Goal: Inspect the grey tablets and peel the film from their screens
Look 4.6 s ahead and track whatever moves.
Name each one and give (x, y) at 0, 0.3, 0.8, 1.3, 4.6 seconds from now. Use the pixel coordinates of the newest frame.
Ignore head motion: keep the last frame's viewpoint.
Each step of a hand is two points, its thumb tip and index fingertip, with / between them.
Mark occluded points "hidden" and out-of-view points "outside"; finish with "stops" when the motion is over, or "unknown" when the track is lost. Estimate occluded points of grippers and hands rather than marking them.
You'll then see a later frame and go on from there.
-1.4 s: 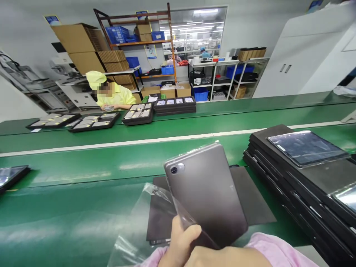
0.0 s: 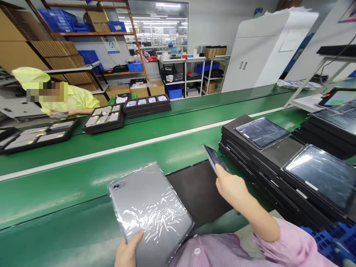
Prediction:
grey tablet: (217, 162) (223, 185) stops
grey tablet: (151, 215) (167, 212) (187, 195) (192, 196) (190, 198)
clear back film: (151, 214) (166, 211) (132, 228) (170, 210) hidden
clear screen film with label: (217, 162) (223, 185) stops
left hand: (147, 228)/(144, 226) (153, 236)/(150, 230) (177, 233)/(175, 224) (175, 243)/(177, 232) (159, 179)/(160, 179)
right hand: (220, 181)/(214, 167) (194, 188)/(190, 191) (167, 264)/outside (186, 241)/(189, 249) (250, 190)/(249, 186)

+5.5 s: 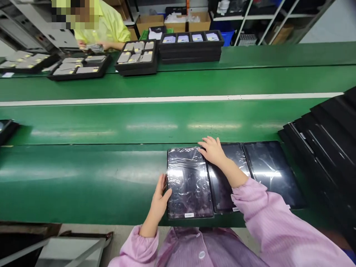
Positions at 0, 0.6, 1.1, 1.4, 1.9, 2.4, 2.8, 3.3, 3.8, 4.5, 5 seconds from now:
grey tablet: (229, 182) (229, 182) (229, 182) (229, 182) (229, 182) (229, 172) stops
grey tablet: (189, 182) (188, 177) (187, 176) (190, 179) (189, 180) (189, 172) stops
clear screen film with label: (189, 182) (183, 209) (174, 185) (187, 173) (189, 176) (189, 172) stops
clear screen film with label: (229, 182) (229, 182) (229, 182) (229, 182) (229, 182) (229, 182) (230, 168) (218, 157) (239, 224) (233, 170) (233, 168)
clear screen film with label: (274, 174) (274, 174) (274, 174) (274, 174) (274, 174) (274, 174) (274, 174) (274, 174) (274, 174) (274, 174) (271, 165)
left hand: (170, 186)/(163, 173) (169, 188)/(169, 190) (174, 167)/(165, 152) (176, 160)/(174, 150) (175, 159)/(171, 149) (220, 214)/(219, 205) (213, 186)/(215, 191) (197, 173)/(196, 180) (220, 212)/(222, 209) (240, 152)/(231, 140) (273, 191)/(267, 194)
right hand: (200, 149)/(197, 147) (201, 231)/(198, 236) (206, 209)/(196, 208) (198, 175)/(201, 178) (201, 194)/(196, 187) (247, 145)/(241, 141) (272, 165)/(264, 159) (256, 162)/(250, 160) (262, 224)/(258, 230) (300, 157)/(295, 151) (305, 165)/(299, 158)

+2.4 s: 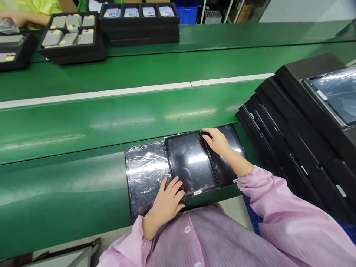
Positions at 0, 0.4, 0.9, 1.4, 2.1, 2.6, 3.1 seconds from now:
clear screen film with label: (191, 163) (190, 161) (177, 153) (195, 211) (192, 162) stops
clear screen film with label: (227, 154) (227, 154) (227, 154) (227, 154) (227, 154) (227, 150) (217, 133)
left hand: (184, 204)/(183, 196) (174, 181)/(177, 185) (153, 174)/(153, 181) (181, 204)/(184, 200) (200, 143)/(192, 131) (227, 173)/(223, 176) (195, 146)/(193, 155)
right hand: (204, 136)/(200, 132) (223, 152)/(218, 147) (211, 151)/(208, 149) (212, 207)/(209, 213) (246, 139)/(244, 134) (251, 145)/(248, 140) (251, 142)/(245, 145)

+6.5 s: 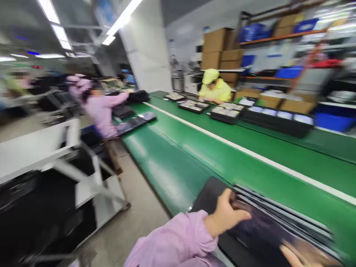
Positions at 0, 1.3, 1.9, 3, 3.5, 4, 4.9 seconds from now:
stack of three grey tablets: (278, 234) (264, 223) (254, 228) (248, 212) stops
left hand: (253, 219)/(239, 199) (238, 228)/(240, 200) (242, 191)/(243, 199) (256, 185)/(257, 179) (257, 188)/(258, 179) (257, 192)/(259, 179) (257, 192)/(259, 179)
right hand: (261, 222)/(261, 215) (292, 261)/(292, 233) (260, 229)/(269, 218) (262, 186)/(262, 183) (260, 190)/(262, 183) (259, 193)/(262, 183) (258, 188)/(261, 184)

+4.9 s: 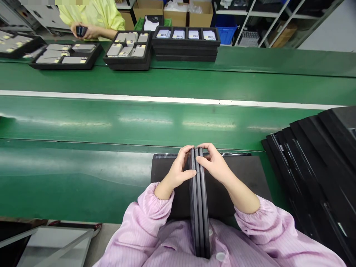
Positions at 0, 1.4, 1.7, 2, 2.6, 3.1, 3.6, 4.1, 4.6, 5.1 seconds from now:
stack of three grey tablets: (199, 200) (204, 197) (218, 242) (210, 209) (210, 197) (214, 199) (226, 186) (230, 175) (227, 175) (228, 178)
left hand: (197, 173)/(194, 148) (191, 209)/(188, 182) (200, 180)/(218, 178) (195, 152)/(211, 159) (189, 147)/(207, 150) (193, 146)/(209, 153) (223, 147)/(219, 149) (221, 137)/(216, 142) (223, 141)/(215, 146) (219, 141)/(214, 145)
right hand: (196, 159)/(197, 150) (216, 207)/(222, 188) (215, 173)/(209, 152) (208, 155)/(203, 142) (206, 148)/(200, 137) (207, 149)/(201, 139) (220, 146)/(216, 137) (255, 175)/(238, 166) (238, 184)/(229, 172) (243, 196)/(227, 171)

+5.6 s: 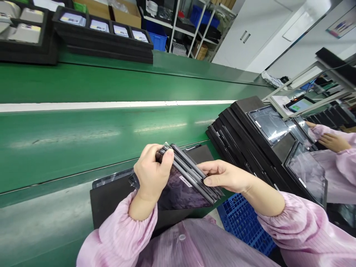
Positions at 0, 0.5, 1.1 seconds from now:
stack of three grey tablets: (186, 180) (183, 184) (183, 188)
left hand: (168, 148)/(166, 153) (164, 151)/(164, 154) (162, 154)/(163, 158)
right hand: (204, 186)/(187, 171) (210, 198)/(186, 175) (204, 199)/(181, 181)

